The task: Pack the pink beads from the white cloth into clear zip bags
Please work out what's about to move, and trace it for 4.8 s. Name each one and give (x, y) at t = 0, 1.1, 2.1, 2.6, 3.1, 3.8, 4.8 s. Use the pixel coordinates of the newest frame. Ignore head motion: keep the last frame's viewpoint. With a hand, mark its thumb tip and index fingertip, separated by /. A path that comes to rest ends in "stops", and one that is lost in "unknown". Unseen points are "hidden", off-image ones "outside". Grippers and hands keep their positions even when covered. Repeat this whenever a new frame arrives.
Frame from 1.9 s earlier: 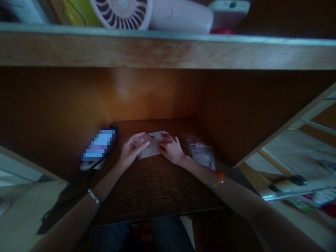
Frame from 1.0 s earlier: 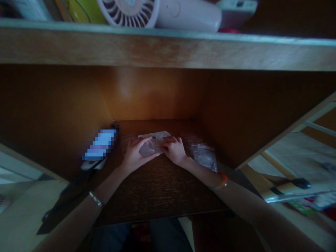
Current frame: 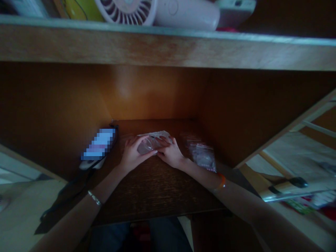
clear zip bag: (146, 146) (145, 145) (148, 147) (146, 146) (144, 144) (150, 150) (148, 154)
left hand: (155, 151)/(150, 137) (153, 149)/(148, 136) (155, 152)/(152, 140) (154, 149)/(149, 137) (152, 149)/(148, 136) (156, 156)/(154, 143) (153, 148)/(151, 140)
right hand: (157, 151)/(155, 152) (159, 149)/(157, 146) (162, 140)/(160, 139) (160, 146)/(158, 143) (162, 148)/(163, 147) (156, 148)/(155, 148) (158, 144)/(157, 147)

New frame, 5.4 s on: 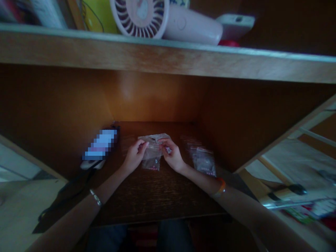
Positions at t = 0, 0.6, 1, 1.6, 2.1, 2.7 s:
clear zip bag: (152, 156) (153, 161) (154, 158) (152, 161) stops
left hand: (148, 144)/(148, 148) (153, 149)/(154, 152) (153, 148)/(153, 151) (154, 150)/(155, 153) (155, 149)/(154, 154) (155, 149)/(154, 156)
right hand: (161, 146)/(158, 143) (158, 150)/(154, 145) (158, 149)/(158, 150) (157, 151)/(156, 155) (156, 151)/(161, 158) (156, 152)/(156, 157)

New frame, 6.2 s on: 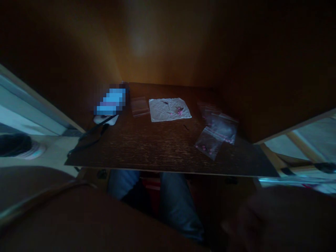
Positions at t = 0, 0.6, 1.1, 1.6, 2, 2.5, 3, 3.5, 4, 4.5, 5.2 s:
clear zip bag: (209, 143) (209, 143) (209, 143) (210, 145) (230, 133) (224, 128) (225, 127) (226, 127) stops
clear zip bag: (140, 106) (140, 106) (140, 106) (139, 103) (138, 103) (138, 103) (137, 102) (138, 98) (166, 101) (168, 105) (165, 101)

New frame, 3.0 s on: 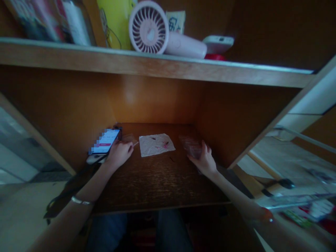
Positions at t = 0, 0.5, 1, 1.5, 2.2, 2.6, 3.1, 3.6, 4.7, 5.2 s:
clear zip bag: (129, 140) (130, 137) (153, 139) (154, 142) (152, 140) (150, 137) (158, 143) (158, 147) (151, 145) (153, 147)
left hand: (131, 147)/(131, 150) (132, 141)/(132, 141) (155, 142)/(155, 144) (155, 146)/(155, 148) (152, 145)/(151, 147) (154, 144)/(153, 148) (153, 150)/(160, 137) (156, 151)/(160, 138) (154, 148)/(151, 137) (156, 150)/(155, 138)
right hand: (189, 154)/(203, 141) (184, 149)/(188, 141) (156, 139)/(153, 149) (158, 142)/(156, 150) (159, 144)/(159, 148) (159, 145)/(157, 144) (158, 147)/(156, 140) (160, 147)/(156, 141) (159, 147)/(158, 146) (161, 140)/(160, 140)

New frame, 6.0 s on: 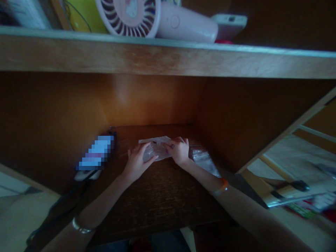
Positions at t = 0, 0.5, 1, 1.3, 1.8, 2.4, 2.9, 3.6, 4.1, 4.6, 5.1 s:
right hand: (165, 142)/(168, 148) (166, 145)/(167, 147) (161, 151)/(160, 151) (161, 152)/(159, 151) (161, 149)/(159, 149) (163, 146)/(159, 139) (161, 152)/(162, 139) (159, 154)/(157, 155) (159, 149)/(155, 146) (161, 155)/(161, 155) (164, 153)/(163, 155)

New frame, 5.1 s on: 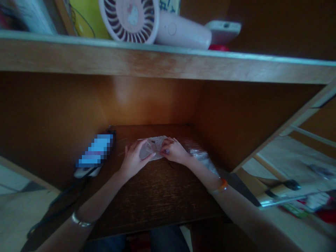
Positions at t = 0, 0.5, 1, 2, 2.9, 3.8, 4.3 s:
clear zip bag: (148, 149) (150, 151) (147, 150) (147, 151) (148, 151) (145, 149) (144, 155)
left hand: (152, 154)/(149, 141) (154, 156)/(151, 144) (153, 154)/(150, 142) (149, 154)/(146, 142) (150, 155)/(147, 145) (152, 154)/(148, 144) (148, 147)/(143, 148)
right hand: (162, 152)/(161, 153) (159, 148)/(155, 143) (162, 149)/(163, 137) (158, 152)/(155, 147) (155, 155)/(153, 154) (154, 152)/(151, 150) (153, 154)/(150, 146)

